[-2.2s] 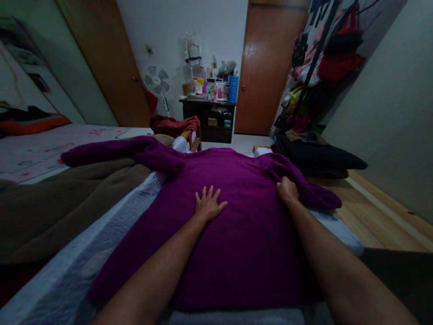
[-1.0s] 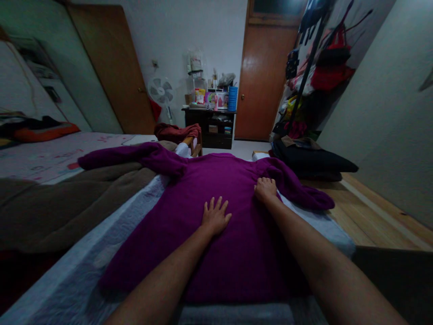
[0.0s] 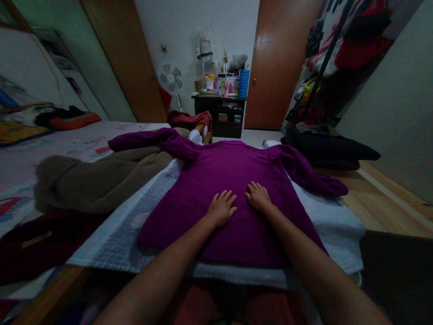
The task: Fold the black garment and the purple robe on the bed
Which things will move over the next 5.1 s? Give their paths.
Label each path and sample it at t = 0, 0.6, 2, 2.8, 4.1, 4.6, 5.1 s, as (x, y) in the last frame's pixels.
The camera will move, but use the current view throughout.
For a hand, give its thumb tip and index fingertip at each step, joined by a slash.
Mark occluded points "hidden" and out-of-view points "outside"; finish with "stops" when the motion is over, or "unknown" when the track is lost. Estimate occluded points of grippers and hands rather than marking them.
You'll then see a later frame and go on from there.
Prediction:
purple long-sleeved robe: (231, 185) (225, 189) (227, 191) (226, 189) (225, 192) (225, 191) (225, 196)
left hand: (236, 208)/(236, 196) (200, 207)/(200, 196) (210, 253)/(214, 243) (205, 250)/(214, 251) (235, 269)/(235, 254) (235, 266)/(234, 255) (157, 234)/(156, 220)
right hand: (246, 193)/(247, 186) (240, 211)/(242, 200) (227, 235)/(226, 222) (228, 236)/(225, 222) (289, 237)/(275, 216) (268, 233)/(259, 223) (308, 238)/(292, 221)

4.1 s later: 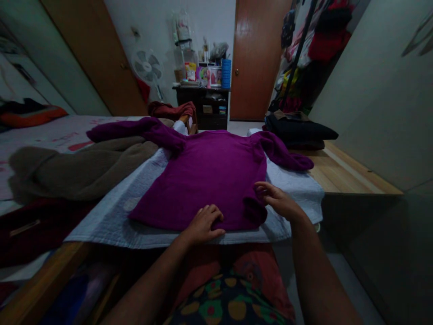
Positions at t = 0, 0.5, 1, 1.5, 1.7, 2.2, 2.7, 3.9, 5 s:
left hand: (223, 232)/(223, 222) (223, 230)/(222, 222) (151, 212)/(148, 201) (183, 209)/(171, 191) (186, 210)/(176, 193) (152, 210)/(127, 199) (214, 210)/(214, 198) (225, 201)/(223, 187) (210, 162)/(205, 158)
right hand: (264, 200)/(254, 186) (250, 202)/(242, 196) (280, 200)/(268, 190) (258, 197)/(262, 200) (260, 198)/(263, 187) (282, 203)/(279, 202) (279, 194)/(280, 198) (236, 186)/(243, 179) (219, 169)/(218, 164)

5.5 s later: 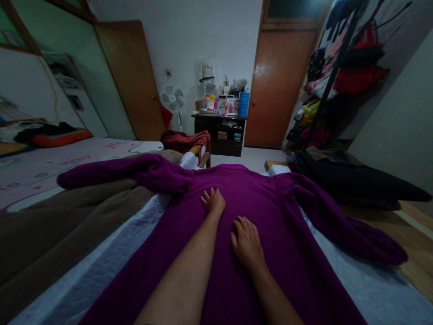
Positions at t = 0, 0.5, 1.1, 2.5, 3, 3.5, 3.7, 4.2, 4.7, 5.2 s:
purple long-sleeved robe: (229, 230) (229, 224) (228, 224) hidden (232, 223) stops
right hand: (234, 233)/(233, 222) (235, 233)/(234, 222) (233, 204)/(238, 195) unknown

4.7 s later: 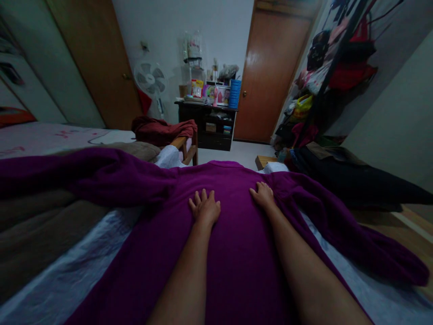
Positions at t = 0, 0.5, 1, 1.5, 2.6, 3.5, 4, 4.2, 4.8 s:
left hand: (218, 202)/(212, 192) (218, 202)/(212, 192) (218, 202)/(212, 192) (216, 202)/(212, 192) (208, 184)/(202, 179) (213, 173)/(208, 173) unknown
right hand: (251, 188)/(256, 183) (251, 198)/(259, 196) (269, 189)/(267, 180) (232, 204)/(232, 194) (229, 204)/(229, 194) (226, 203)/(224, 198) stops

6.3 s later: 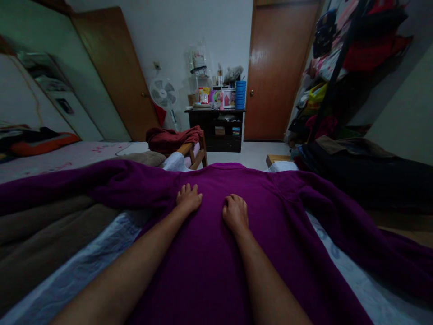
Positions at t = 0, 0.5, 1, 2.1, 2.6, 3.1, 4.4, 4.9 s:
left hand: (202, 193)/(196, 186) (209, 194)/(204, 186) (228, 200)/(222, 190) (233, 202)/(234, 193) (233, 202)/(235, 192) (232, 197)/(231, 187) unknown
right hand: (227, 206)/(224, 200) (228, 205)/(225, 200) (238, 204)/(236, 195) (244, 171)/(247, 167) (242, 176)/(247, 174) (247, 181)/(243, 176) (250, 171)/(249, 169) (234, 180)/(235, 172)

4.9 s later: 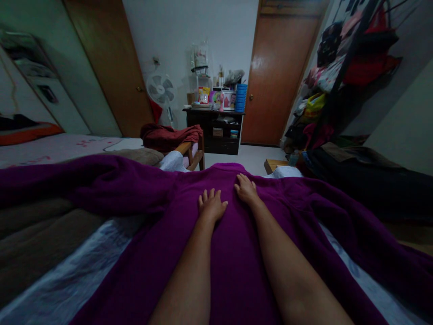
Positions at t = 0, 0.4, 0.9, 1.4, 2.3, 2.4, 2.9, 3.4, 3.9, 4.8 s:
purple long-sleeved robe: (225, 235) (226, 236) (226, 236) (226, 238) (225, 240) (225, 240) (225, 241) (225, 245) (227, 249) (226, 284)
left hand: (226, 202)/(220, 192) (227, 199)/(220, 191) (225, 185)/(216, 176) (220, 184)/(217, 175) (230, 183)/(220, 174) (229, 183)/(220, 174) (224, 187)/(220, 178) (220, 211)/(212, 198) (221, 216)/(211, 201) (216, 261)/(208, 234)
right hand: (237, 184)/(238, 175) (234, 187)/(237, 179) (238, 185)/(242, 178) (243, 184)/(248, 177) (231, 187)/(235, 179) (234, 186)/(239, 178) (234, 188)/(238, 179) (234, 187)/(239, 179) (255, 196)/(262, 191) (252, 247)/(254, 231)

